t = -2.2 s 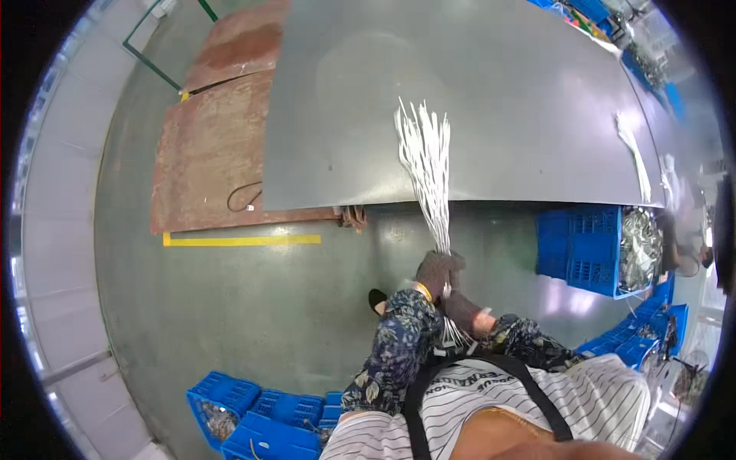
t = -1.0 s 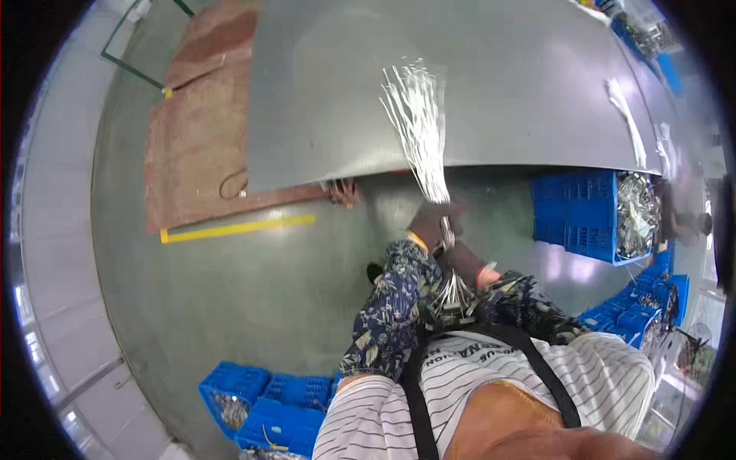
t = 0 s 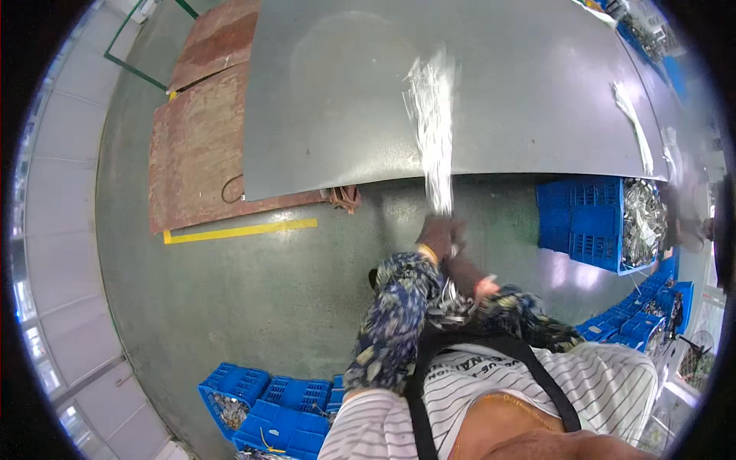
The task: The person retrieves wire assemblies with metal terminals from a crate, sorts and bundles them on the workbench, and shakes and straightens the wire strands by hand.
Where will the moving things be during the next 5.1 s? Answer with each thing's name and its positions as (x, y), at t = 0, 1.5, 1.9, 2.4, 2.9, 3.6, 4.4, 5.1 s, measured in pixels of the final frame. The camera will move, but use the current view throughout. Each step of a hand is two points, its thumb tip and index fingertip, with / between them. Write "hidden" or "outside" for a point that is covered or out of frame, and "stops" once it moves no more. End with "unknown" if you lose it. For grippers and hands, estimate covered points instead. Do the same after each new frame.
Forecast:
long silver wire bundle with metal terminals: (439, 201) (535, 194) (474, 147) (436, 147) (412, 184) (515, 155) (422, 221) (426, 181)
left hand: (464, 224)/(467, 223) (538, 232)/(540, 191) (493, 188)/(487, 185) (459, 186)/(467, 181) (455, 202)/(458, 205) (522, 199)/(514, 175) (439, 229)/(440, 222) (461, 201)/(460, 206)
right hand: (440, 269)/(439, 256) (454, 227)/(450, 200) (434, 241)/(440, 205) (433, 233)/(430, 233) (429, 263)/(427, 247) (441, 233)/(442, 228) (427, 289)/(421, 280) (433, 253)/(430, 237)

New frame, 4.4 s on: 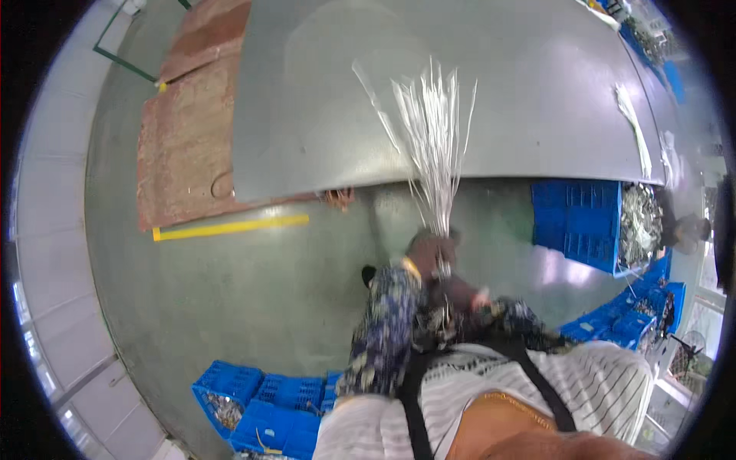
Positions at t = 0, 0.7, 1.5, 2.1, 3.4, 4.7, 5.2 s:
long silver wire bundle with metal terminals: (439, 219) (451, 180) (516, 178) (473, 175) (437, 194) (570, 161) (498, 147)
left hand: (457, 228)/(458, 221) (483, 203)/(481, 207) (510, 231)/(511, 214) (495, 219)/(497, 217) (472, 216)/(474, 211) (591, 207)/(586, 171) (530, 173)/(525, 175)
right hand: (437, 286)/(433, 277) (450, 251)/(447, 235) (455, 255)/(445, 240) (451, 263)/(445, 250) (442, 262)/(440, 252) (473, 239)/(469, 225) (468, 229)/(475, 185)

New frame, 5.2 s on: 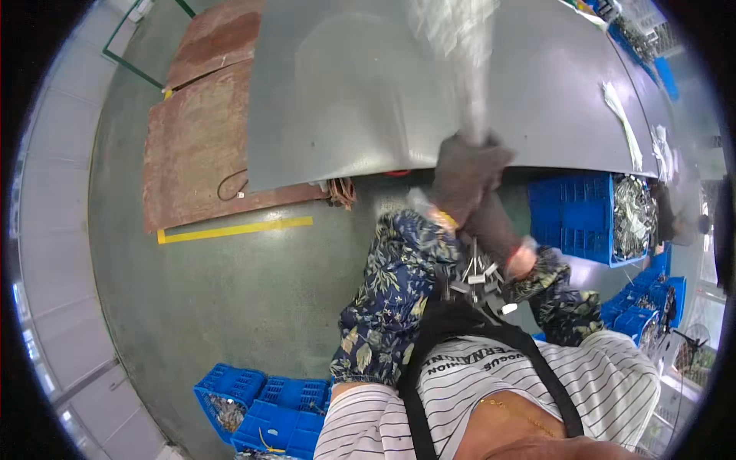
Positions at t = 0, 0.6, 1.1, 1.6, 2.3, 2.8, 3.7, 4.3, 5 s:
long silver wire bundle with metal terminals: (474, 129) (570, 143) (456, 152) (366, 213) (490, 76) (482, 66) (514, 62) stops
white paper slip: hidden hidden hidden (627, 219) (627, 219) (627, 219) (608, 204) (616, 227) (556, 269)
left hand: (511, 154)/(506, 156) (540, 215)/(553, 195) (476, 199)/(476, 175) (403, 244)/(401, 246) (507, 28)/(510, 42) (515, 50)/(501, 31) (579, 188)/(573, 180) (586, 190)/(585, 183) (583, 200)/(580, 192)
right hand: (454, 217)/(457, 173) (462, 245)/(447, 217) (424, 235)/(423, 228) (380, 293)/(377, 278) (548, 245)/(545, 244) (553, 234)/(548, 237) (612, 207)/(612, 197) (618, 228)/(623, 226) (565, 276)/(562, 272)

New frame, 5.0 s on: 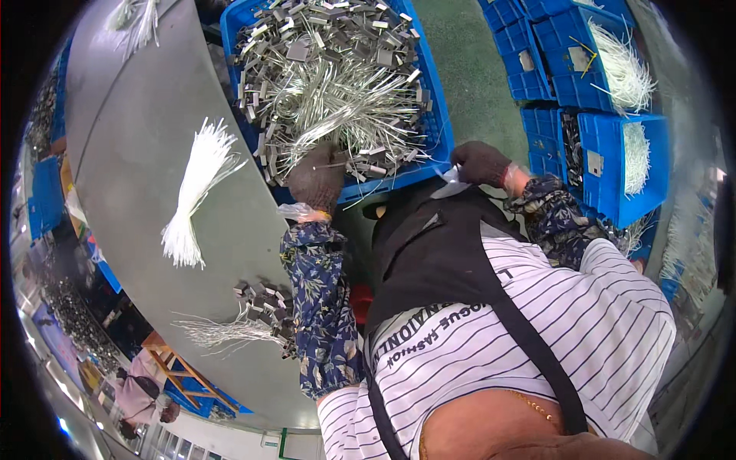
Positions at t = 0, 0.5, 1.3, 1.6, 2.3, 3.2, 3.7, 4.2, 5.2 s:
white paper slip: (452, 182) (444, 154) hidden hidden hidden hidden hidden hidden hidden
coiled silver wire bundle with metal terminals: (316, 136) (316, 136) (308, 125) (319, 109) (295, 200) (364, 304) (372, 367) (362, 380) (360, 435)
looped silver wire bundle with metal terminals: hidden hidden hidden hidden (320, 89) (310, 85) (291, 68) (252, 281) (424, 350)
left hand: (346, 155)/(332, 148) (362, 149)/(353, 141) (324, 143)/(313, 134) (331, 123)/(323, 111) (307, 184)/(297, 180) (387, 283)/(380, 282) (376, 330)/(367, 329) (347, 364)/(349, 354) (430, 329)/(417, 325)
right hand: (464, 179)/(457, 170) (449, 139)/(446, 133) (449, 172)/(445, 161) (460, 145)/(460, 134) (446, 149)/(442, 141) (318, 86)/(311, 86) (315, 43)/(309, 34) (277, 291)/(283, 267) (407, 379)/(415, 381)

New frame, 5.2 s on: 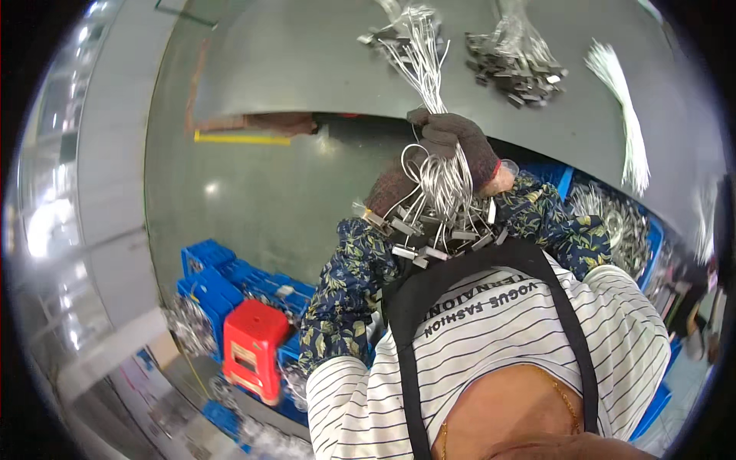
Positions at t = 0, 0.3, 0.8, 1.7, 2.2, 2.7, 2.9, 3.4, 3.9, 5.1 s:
looped silver wire bundle with metal terminals: (439, 155) (430, 188) (436, 179) (386, 114) (412, 92) (386, 181) (380, 191) (387, 174) (394, 185) (403, 147)
left hand: (439, 170)/(437, 155) (420, 182)/(400, 163) (438, 182)/(433, 145) (419, 100)/(403, 69) (430, 141)/(416, 108) (363, 159)/(356, 135) (341, 188)/(336, 187) (376, 218)/(343, 193) (391, 204)/(382, 206) (403, 118)/(405, 110)
right hand: (436, 121)/(417, 124) (409, 175)/(398, 169) (433, 162)/(417, 156) (427, 120)/(411, 55) (436, 85)/(421, 54) (410, 195)/(394, 176) (411, 231)/(388, 215) (423, 168)/(405, 170) (435, 163)/(416, 168) (405, 134)/(384, 119)

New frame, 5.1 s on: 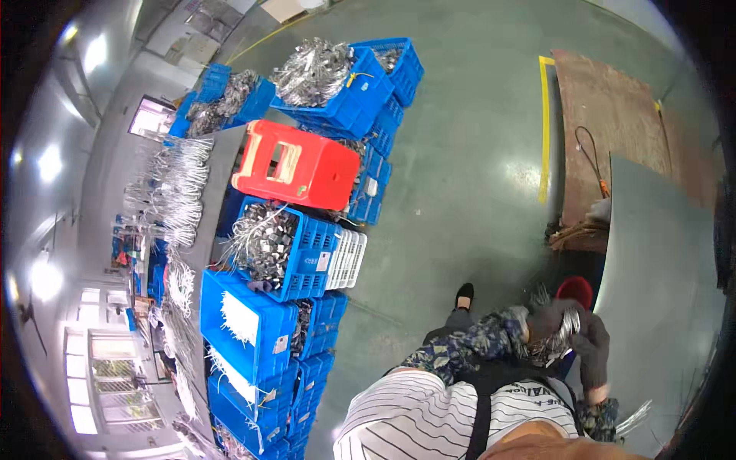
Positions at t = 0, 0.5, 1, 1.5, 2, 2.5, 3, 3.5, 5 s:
looped silver wire bundle with metal terminals: (558, 336) (484, 319) (467, 263) (418, 204) (486, 204) (478, 174) (413, 192) (505, 196) (548, 294)
left hand: (583, 333)/(588, 332) (493, 313)/(496, 307) (467, 238)/(476, 240) (421, 199)/(433, 206) (501, 227)/(504, 215) (486, 236)/(489, 224) (427, 215)/(425, 204) (499, 231)/(504, 221) (519, 301)/(512, 289)
right hand: (573, 341)/(581, 314) (500, 334)/(506, 320) (481, 308)/(485, 298) (574, 353)/(576, 358) (476, 244)/(480, 227) (458, 224)/(458, 204) (537, 329)/(542, 330) (493, 231)/(500, 225) (549, 322)/(566, 270)

